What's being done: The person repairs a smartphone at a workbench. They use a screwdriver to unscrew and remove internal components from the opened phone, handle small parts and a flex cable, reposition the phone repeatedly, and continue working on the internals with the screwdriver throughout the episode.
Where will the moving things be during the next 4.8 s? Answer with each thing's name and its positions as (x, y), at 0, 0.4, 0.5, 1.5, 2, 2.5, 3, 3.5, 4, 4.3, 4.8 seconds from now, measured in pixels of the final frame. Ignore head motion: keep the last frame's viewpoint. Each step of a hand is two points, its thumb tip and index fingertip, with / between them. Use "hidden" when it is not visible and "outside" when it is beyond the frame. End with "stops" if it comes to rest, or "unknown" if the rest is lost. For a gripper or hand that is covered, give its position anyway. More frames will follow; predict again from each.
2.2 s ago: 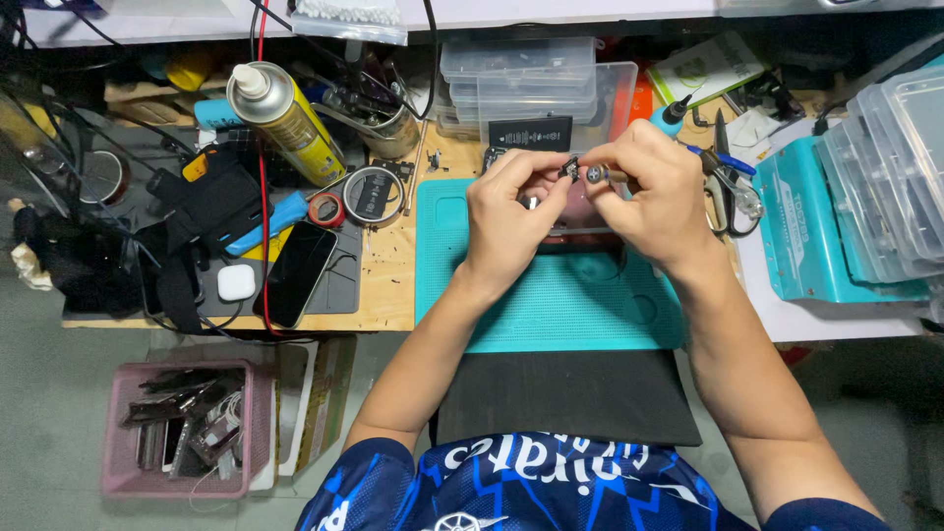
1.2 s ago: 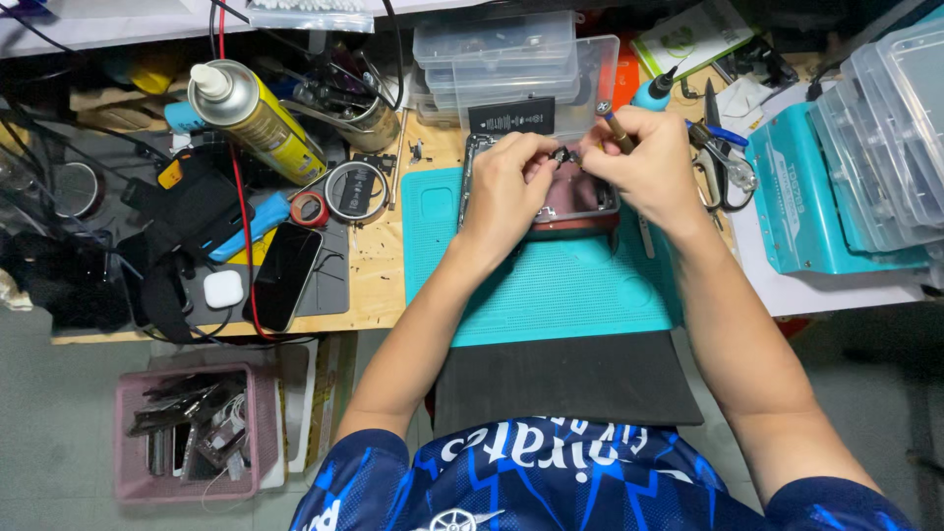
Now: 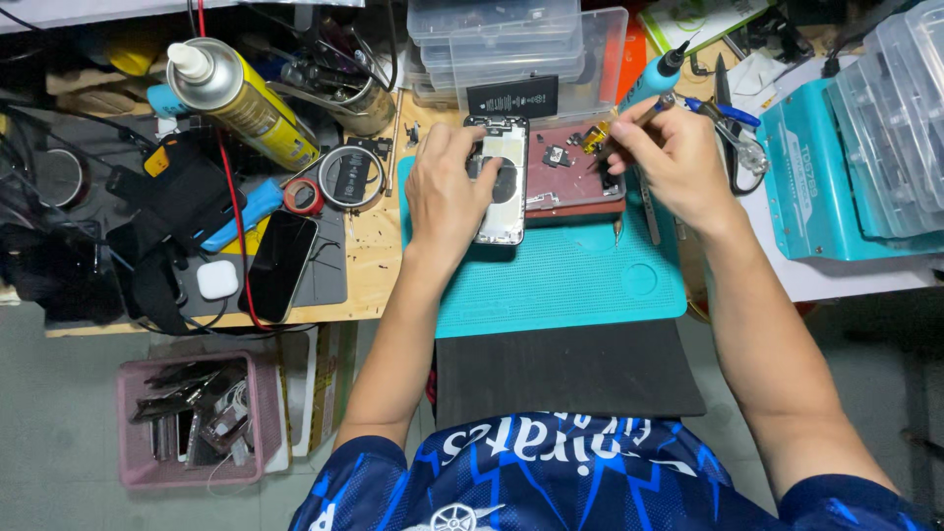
gold precision screwdriver: (631, 128) (622, 136) (637, 125) (633, 105) (574, 91) (628, 84) (627, 103) (628, 105) (631, 109) (632, 106) (622, 100)
left hand: (498, 161)/(481, 132) (534, 174)/(529, 153) (547, 181)/(543, 162) (539, 147)/(538, 135) (511, 143)/(509, 133) (540, 141)/(538, 128) (541, 149)/(538, 134) (543, 151)/(542, 138) (542, 152)/(540, 143) (550, 156)/(538, 135) (493, 161)/(452, 129)
right hand: (616, 121)/(611, 128) (606, 126)/(603, 135) (622, 113)/(613, 126) (617, 114)/(621, 96) (551, 81)/(567, 77) (621, 87)/(613, 81) (607, 111)/(683, 21) (608, 116)/(676, 38) (607, 114)/(674, 48) (608, 110)/(677, 46) (609, 105)/(673, 38)

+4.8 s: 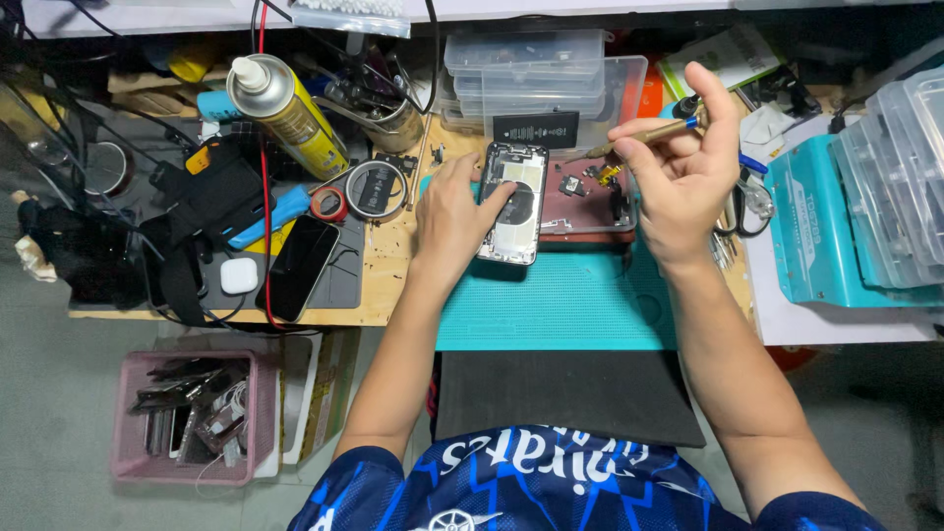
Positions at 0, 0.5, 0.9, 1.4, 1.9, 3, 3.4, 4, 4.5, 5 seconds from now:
gold precision screwdriver: (637, 139) (640, 142) (650, 133) (663, 138) (646, 166) (623, 183) (620, 187) (610, 195) stops
opened smartphone housing: (512, 204) (503, 205) (507, 189) (530, 207) (532, 222) (536, 229) (537, 228) stops
left hand: (510, 187)/(474, 154) (504, 181)/(479, 145) (494, 162)/(494, 138) (509, 162)/(560, 143) (518, 180)/(547, 112) (531, 186)/(582, 161) (530, 189)/(571, 145) (537, 193)/(569, 137) stops
right hand: (625, 143)/(688, 87) (644, 138)/(677, 127) (653, 140)/(677, 119) (664, 141)/(688, 125) (641, 166)/(656, 158) (613, 186)/(619, 166) (609, 187)/(615, 172) (595, 194)/(601, 173) stops

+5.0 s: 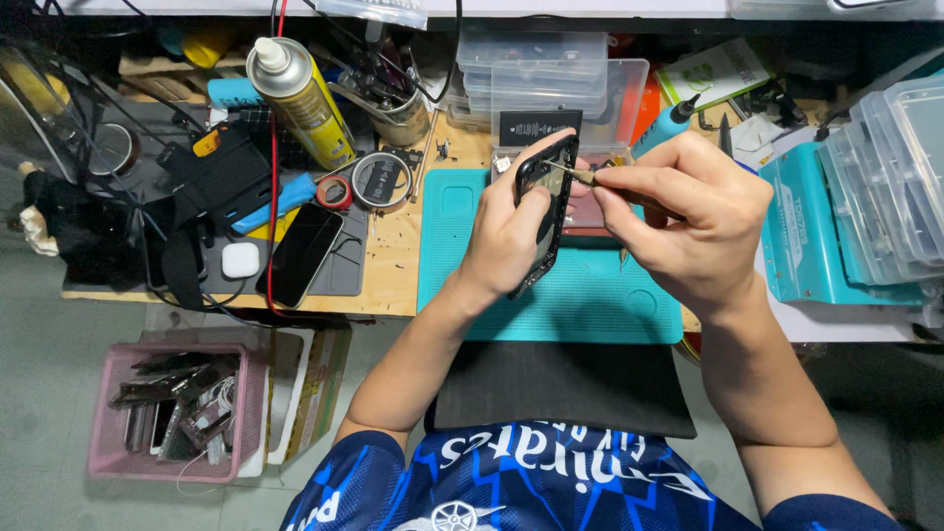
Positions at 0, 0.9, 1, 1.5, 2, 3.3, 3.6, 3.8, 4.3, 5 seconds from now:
gold precision screwdriver: (614, 186) (607, 184) (606, 183) (605, 183) (606, 185) (610, 189) (616, 187) (626, 184) stops
opened smartphone housing: (546, 214) (547, 224) (548, 225) (551, 228) (550, 227) (545, 189) (546, 185) (555, 178) stops
left hand: (544, 186)/(570, 133) (543, 182)/(588, 154) (545, 182)/(591, 156) (547, 183)/(591, 152) (547, 173)/(587, 147) (551, 175)/(565, 144) (555, 172)/(569, 140) (565, 169)/(578, 137) stops

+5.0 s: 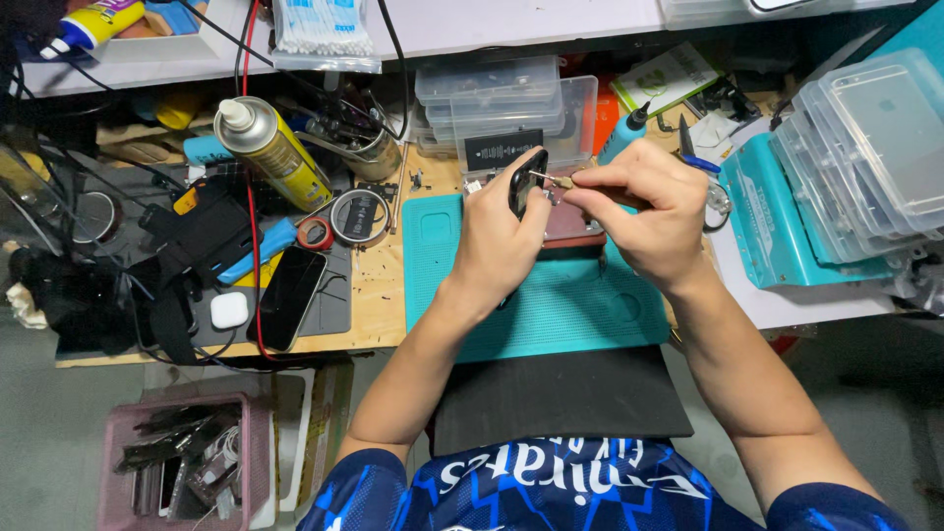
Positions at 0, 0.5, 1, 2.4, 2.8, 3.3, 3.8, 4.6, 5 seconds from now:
gold precision screwdriver: (593, 189) (589, 193) (587, 197) (583, 200) (597, 190) (628, 163) (626, 148) (598, 149) (631, 146)
opened smartphone housing: (524, 189) (521, 196) (521, 201) (516, 203) (529, 264) (526, 254) (530, 237) (431, 223) (448, 238)
left hand: (536, 192)/(539, 153) (535, 189)/(534, 155) (536, 191)/(539, 161) (530, 196)/(533, 163) (524, 211)/(544, 157) (438, 153)/(552, 159) (508, 165)/(549, 161) (394, 170)/(407, 166) (417, 181)/(431, 175)
right hand: (574, 188)/(578, 173) (572, 190)/(579, 174) (565, 203)/(573, 184) (563, 203)/(566, 183) (581, 192)/(588, 169) (620, 163)/(623, 151) (628, 156)/(618, 134) (580, 140)/(566, 146) (606, 136)/(603, 131)

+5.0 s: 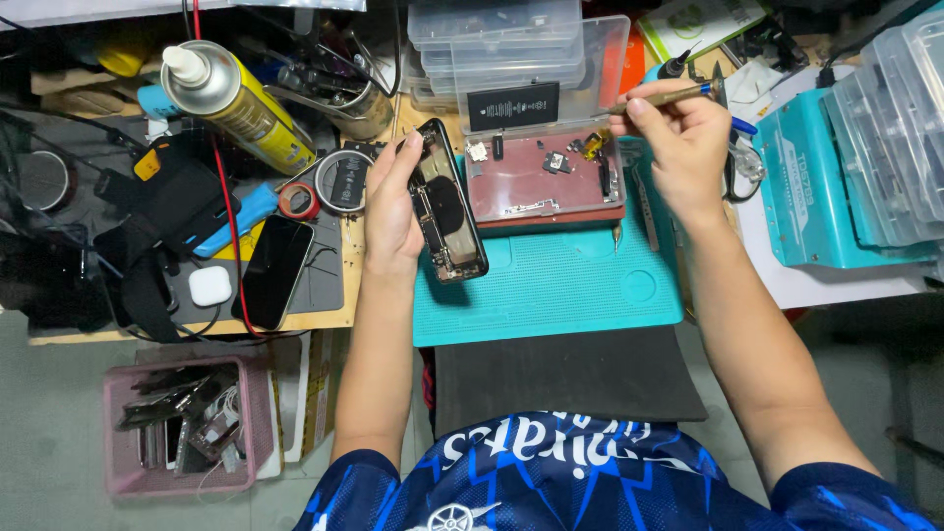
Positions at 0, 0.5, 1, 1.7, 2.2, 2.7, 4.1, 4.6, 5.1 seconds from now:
gold precision screwdriver: (658, 100) (658, 119) (665, 126) (566, 145) (630, 116) (673, 101) (626, 143) (610, 134) (621, 120)
opened smartphone housing: (447, 202) (468, 202) (490, 180) (499, 190) (464, 164) stops
small black component with flex cable: (558, 162) (558, 162) (558, 162) (546, 156) (579, 144) (573, 133) (572, 153) (564, 146) (565, 143)
left hand: (411, 137)/(426, 130) (462, 134)/(460, 128) (489, 119)/(472, 105) (502, 136)/(483, 115) (575, 169)/(573, 122) (566, 158)/(561, 107) (569, 173)/(564, 133) (565, 163)/(560, 124) (561, 162)/(556, 126)
right hand: (629, 87)/(626, 81) (637, 112)/(629, 121) (655, 111)/(641, 132) (545, 167)/(549, 141) (589, 146)/(587, 135) (612, 119)/(608, 107) (592, 151)/(593, 134) (582, 145)/(588, 132) (578, 145)/(607, 152)

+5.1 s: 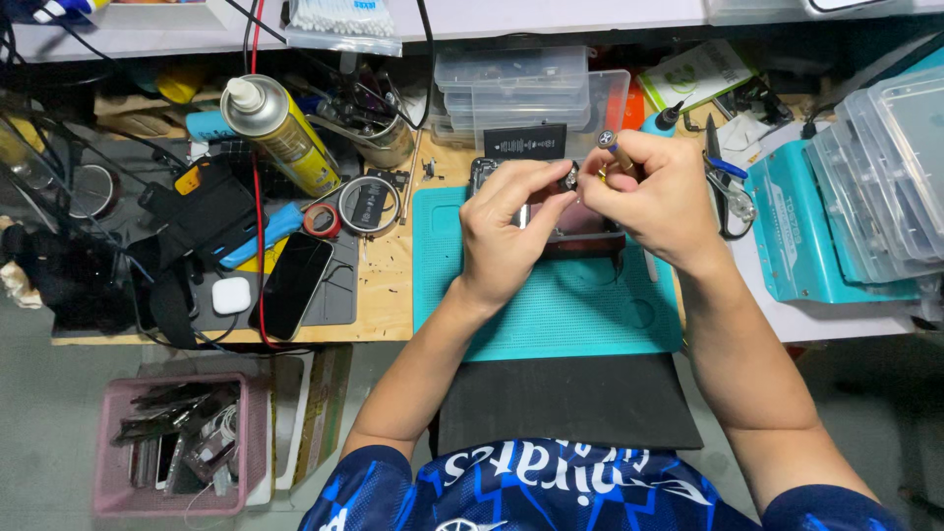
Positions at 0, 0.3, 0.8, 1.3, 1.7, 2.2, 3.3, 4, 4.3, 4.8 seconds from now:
gold precision screwdriver: (622, 159) (636, 146) (635, 144) (630, 151) (633, 155) (608, 163) (602, 201) (601, 204) (603, 201) (613, 184)
opened smartphone housing: (485, 177) (485, 177) (485, 177) (485, 177) (485, 177) (485, 177) (485, 177) (485, 177) (500, 222) (498, 216)
left hand: (567, 195)/(564, 162) (571, 197)/(564, 160) (572, 195)/(567, 157) (572, 204)/(575, 187) (588, 183)/(590, 166) (553, 171)/(552, 163) (532, 195)/(534, 185) (534, 200)/(532, 187) (512, 193)/(504, 154) (493, 184)/(471, 154)
right hand: (583, 180)/(609, 188) (590, 172)/(593, 171) (594, 167)/(594, 165) (593, 166)/(592, 166) (596, 166)/(597, 174) (623, 135)/(587, 156) (589, 206)/(590, 188) (587, 208)/(585, 191) (587, 207)/(588, 188) (601, 188)/(600, 170)

